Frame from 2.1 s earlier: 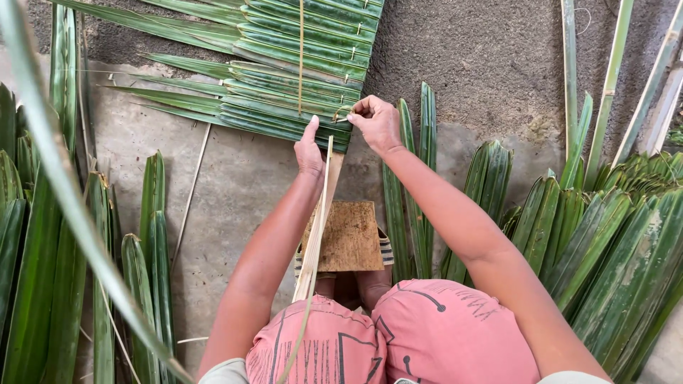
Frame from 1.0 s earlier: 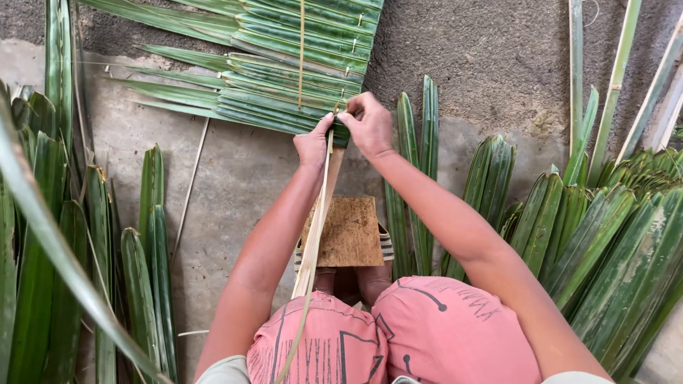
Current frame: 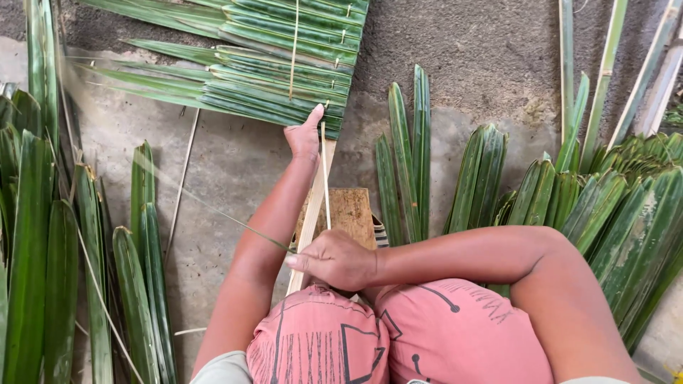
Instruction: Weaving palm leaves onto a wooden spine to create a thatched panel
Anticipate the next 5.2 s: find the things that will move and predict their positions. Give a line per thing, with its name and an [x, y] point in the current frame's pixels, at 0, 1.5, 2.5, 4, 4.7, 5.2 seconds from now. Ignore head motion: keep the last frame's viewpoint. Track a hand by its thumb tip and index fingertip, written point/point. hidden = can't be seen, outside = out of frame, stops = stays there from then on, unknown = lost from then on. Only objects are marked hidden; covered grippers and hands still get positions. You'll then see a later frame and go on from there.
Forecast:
long thin pale stitching strip: [240, 224] [109, 248] stops
long dark green palm leaf: hidden hidden hidden [472, 196] [389, 156] [382, 146]
left hand: [324, 109]/[307, 106] [334, 175]/[326, 163] [298, 176]/[299, 169] [321, 194]/[322, 185] [265, 140]/[265, 149] [249, 112]/[247, 121]
right hand: [295, 255]/[317, 282] [423, 163]/[425, 144] [410, 205]/[427, 195] [490, 209]/[484, 203] [337, 155]/[344, 153] [335, 138]/[338, 132]

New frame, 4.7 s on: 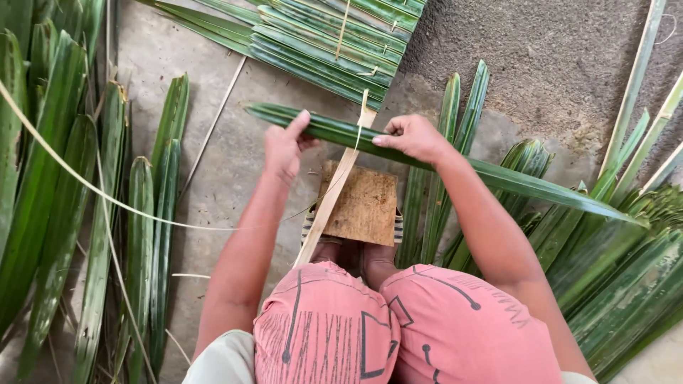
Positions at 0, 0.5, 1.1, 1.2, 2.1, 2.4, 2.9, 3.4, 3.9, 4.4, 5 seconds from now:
long dark green palm leaf: [432, 158] [425, 147] [422, 145] [424, 144] [427, 146] [425, 144] [419, 142] [409, 141] [398, 135] [316, 97] [270, 78]
left hand: [308, 113]/[306, 122] [298, 80]/[293, 89] [299, 79]/[294, 89] [311, 82]/[305, 94] [362, 108]/[354, 118] [362, 108]/[353, 117] [359, 109]/[351, 118] [358, 108]/[348, 118] [354, 108]/[353, 137] [271, 88]/[269, 85] [344, 93]/[334, 108]
right hand: [378, 145]/[385, 145] [379, 127]/[383, 122] [377, 125]/[382, 118] [377, 124]/[382, 117] [376, 123]/[381, 117] [388, 122]/[391, 114] [384, 137]/[388, 127] [366, 117]/[373, 122] [365, 112]/[366, 119] stops

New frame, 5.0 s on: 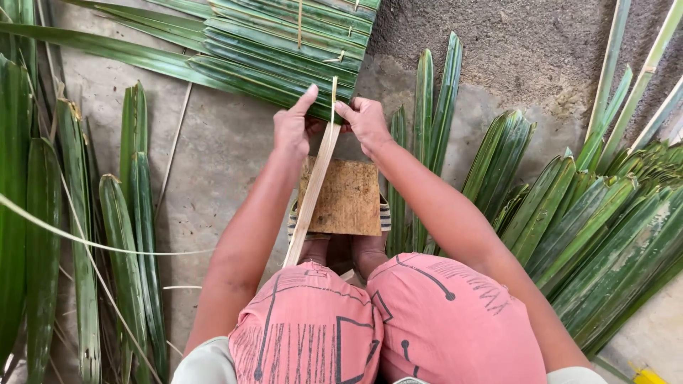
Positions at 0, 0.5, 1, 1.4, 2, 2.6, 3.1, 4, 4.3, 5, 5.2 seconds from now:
long dark green palm leaf: [229, 77] [209, 94] [210, 114] [207, 114] [207, 115] [211, 113] [208, 98] [210, 102] [207, 92] [199, 70] [195, 74]
left hand: [309, 86]/[302, 102] [306, 92]/[300, 106] [307, 103]/[302, 119] [304, 111]/[297, 125] [306, 115]/[298, 126] [295, 111]/[293, 123] [304, 99]/[300, 108] [310, 96]/[308, 107] [314, 96]/[308, 105] stops
right hand: [335, 103]/[338, 109] [340, 117]/[342, 112] [345, 105]/[351, 102] [348, 112]/[349, 113] [339, 112]/[341, 111] [354, 115]/[352, 112] [349, 102]/[339, 98] [344, 114]/[342, 108] [340, 116]/[336, 112] stops

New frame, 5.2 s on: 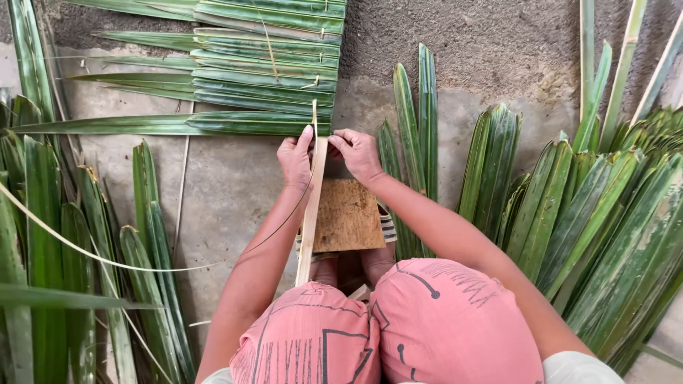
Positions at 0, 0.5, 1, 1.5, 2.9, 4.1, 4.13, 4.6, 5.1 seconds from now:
long dark green palm leaf: [194, 124] [195, 121] [191, 121] [194, 119] [196, 118] [193, 103] stops
left hand: [309, 127]/[306, 133] [310, 123]/[305, 127] [306, 119]/[310, 119] [308, 117]/[303, 131] [309, 118]/[312, 132] [315, 115]/[311, 131] [315, 116]/[313, 134] [324, 130]/[330, 145] [317, 118]/[315, 132]
right hand: [329, 138]/[329, 137] [330, 137]/[326, 129] [330, 135]/[327, 126] [329, 135]/[328, 132] [326, 117]/[327, 125] stops

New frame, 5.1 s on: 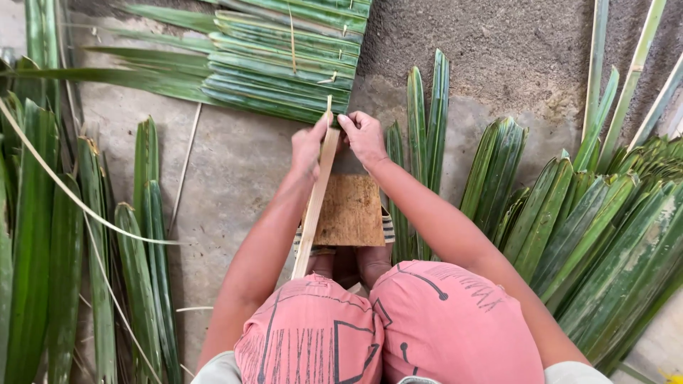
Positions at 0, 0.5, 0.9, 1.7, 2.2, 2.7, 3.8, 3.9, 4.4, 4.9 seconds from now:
long green palm leaf: hidden hidden hidden hidden hidden [479, 198] [309, 138] stops
left hand: [331, 116]/[327, 130] [311, 101]/[308, 118] [330, 109]/[316, 116] [305, 123]/[296, 127] [289, 162]/[284, 156] [293, 163]/[290, 156] [268, 121]/[268, 126] [267, 120]/[267, 126] [315, 133]/[312, 138] [322, 133]/[319, 136]
right hand: [342, 116]/[342, 123] [344, 117]/[345, 124] [361, 127]/[361, 129] [474, 222]/[485, 216] [469, 220]/[482, 215] [493, 213]/[488, 210] [343, 149]/[347, 142] [342, 148]/[346, 140] [339, 148]/[341, 139] [341, 148]/[340, 137]

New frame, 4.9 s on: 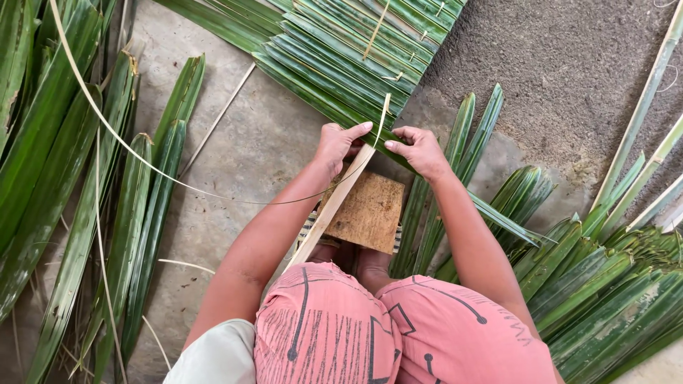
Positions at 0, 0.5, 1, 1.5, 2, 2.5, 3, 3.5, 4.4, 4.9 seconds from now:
long green palm leaf: [357, 124] [358, 123] [359, 124] [359, 124] [339, 111] [335, 107] [336, 109] [314, 95] [279, 90] [280, 89]
left hand: [371, 126]/[364, 128] [368, 125]/[362, 128] [369, 124]/[362, 128] [370, 124]/[363, 129] [365, 118]/[357, 126] [363, 119]/[354, 127] [367, 120]/[360, 141] [289, 82]/[285, 77] [356, 120]/[344, 128] [356, 120]/[346, 128]
right hand: [385, 146]/[387, 135] [386, 147]/[388, 135] [387, 146]/[389, 135] [388, 147]/[391, 136] [390, 151]/[393, 137] [375, 134]/[381, 135] [374, 128]/[374, 136] [374, 127]/[374, 133] [373, 144]/[373, 146] [385, 124]/[397, 124]

